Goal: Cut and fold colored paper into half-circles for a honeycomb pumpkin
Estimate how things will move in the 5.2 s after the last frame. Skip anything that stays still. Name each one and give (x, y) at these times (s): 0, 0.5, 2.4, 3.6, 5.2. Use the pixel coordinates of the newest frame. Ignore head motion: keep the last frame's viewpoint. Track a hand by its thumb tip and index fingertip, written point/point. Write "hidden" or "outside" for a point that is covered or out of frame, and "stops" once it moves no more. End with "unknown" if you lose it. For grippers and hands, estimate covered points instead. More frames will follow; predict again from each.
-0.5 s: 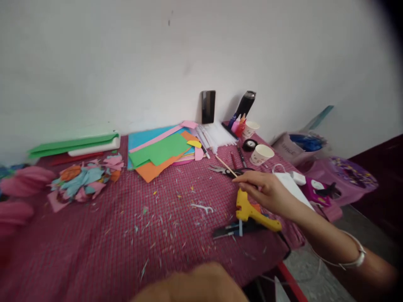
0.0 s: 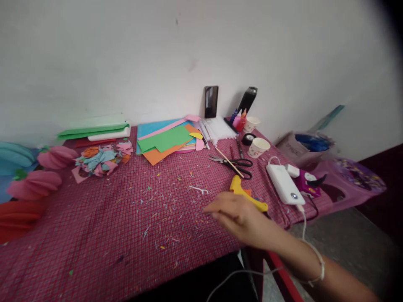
green paper sheet: (167, 139) (167, 139) (161, 231) hidden (97, 132)
orange paper sheet: (160, 155) (160, 155) (160, 155) (160, 155) (154, 218)
right hand: (213, 213)/(202, 215) (167, 254)/(172, 253) (183, 207)/(184, 206) (196, 187)/(187, 186) (197, 195)/(192, 181)

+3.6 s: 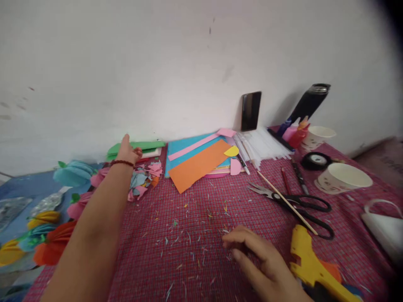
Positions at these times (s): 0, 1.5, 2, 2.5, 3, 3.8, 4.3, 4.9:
orange paper sheet: (199, 165) (178, 266) outside outside outside outside outside outside
right hand: (236, 251)/(224, 249) outside/(232, 251) outside outside outside outside outside outside

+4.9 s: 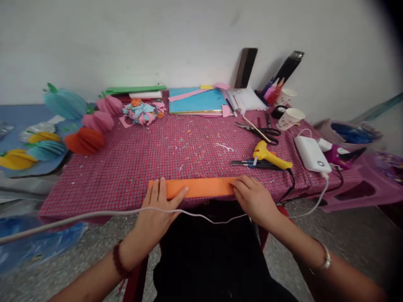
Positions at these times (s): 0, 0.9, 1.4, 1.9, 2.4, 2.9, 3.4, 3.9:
left hand: (177, 206)/(185, 187) (209, 215)/(212, 194) (196, 208)/(194, 186) (170, 206)/(162, 185) (195, 200)/(194, 177) (167, 199)/(164, 177) (167, 198)/(166, 178) (168, 197)/(162, 177)
right hand: (235, 189)/(230, 183) (227, 191)/(224, 179) (205, 215)/(203, 187) (225, 200)/(225, 177) (210, 205)/(200, 185) (230, 196)/(224, 179) stops

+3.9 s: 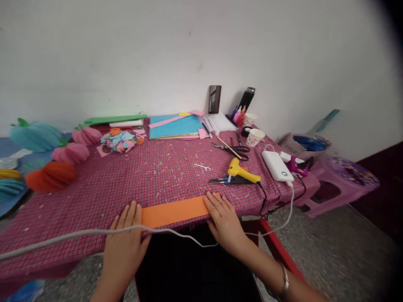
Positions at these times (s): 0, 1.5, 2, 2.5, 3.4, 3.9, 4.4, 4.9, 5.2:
orange paper sheet: (174, 211) (194, 204) hidden hidden (151, 211) stops
small stack of pink paper rectangles: (197, 112) (197, 112) (195, 111) (200, 116) (194, 209) (194, 208) (195, 207) (205, 196) (208, 206)
single pink paper rectangle: hidden hidden hidden hidden hidden hidden hidden (190, 206) (179, 204)
left hand: (147, 228)/(140, 206) (195, 215)/(207, 197) unknown
right hand: (213, 218)/(204, 199) (204, 123)/(204, 116) (197, 113)/(198, 110) (199, 118)/(195, 117) (211, 214)/(204, 190) (201, 217)/(193, 195) (203, 212)/(196, 202) (218, 198)/(206, 188) (223, 207)/(207, 201)

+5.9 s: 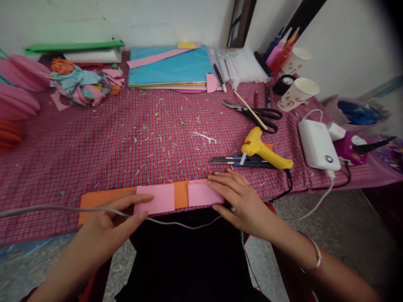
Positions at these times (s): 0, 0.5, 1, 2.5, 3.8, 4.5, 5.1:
small stack of pink paper rectangles: (205, 193) (198, 192) (208, 188) (207, 193) (191, 237) (205, 263) outside
single pink paper rectangle: (156, 199) (158, 197) (156, 199) (157, 193) (149, 205) stops
left hand: (148, 205)/(149, 198) (146, 206)/(157, 200) (145, 208)/(160, 199) (166, 216)/(173, 215) (192, 238)/(194, 240) (212, 277)/(217, 240) (174, 274)/(182, 262)
right hand: (216, 203)/(205, 184) (206, 213)/(190, 199) (179, 216)/(167, 209) (216, 204)/(206, 189) unknown

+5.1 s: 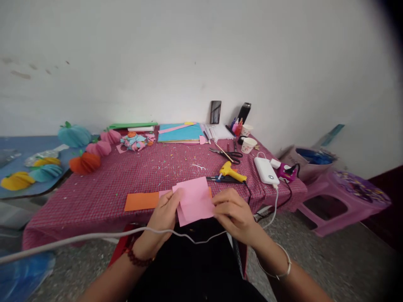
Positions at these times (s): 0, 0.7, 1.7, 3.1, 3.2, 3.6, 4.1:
small stack of pink paper rectangles: (194, 200) (202, 229) (199, 225) (208, 233) (209, 233) (215, 233) (219, 246)
left hand: (187, 189)/(188, 199) (198, 214)/(200, 210) (198, 218)/(195, 204) (192, 221)/(192, 229) (193, 222)/(193, 232) (200, 222)/(204, 221) (204, 229)/(204, 237)
right hand: (215, 210)/(213, 213) (207, 213)/(199, 200) (206, 214)/(209, 209) (218, 215)/(217, 226) (220, 215)/(218, 225) (214, 227)/(210, 217) (226, 228)/(221, 239)

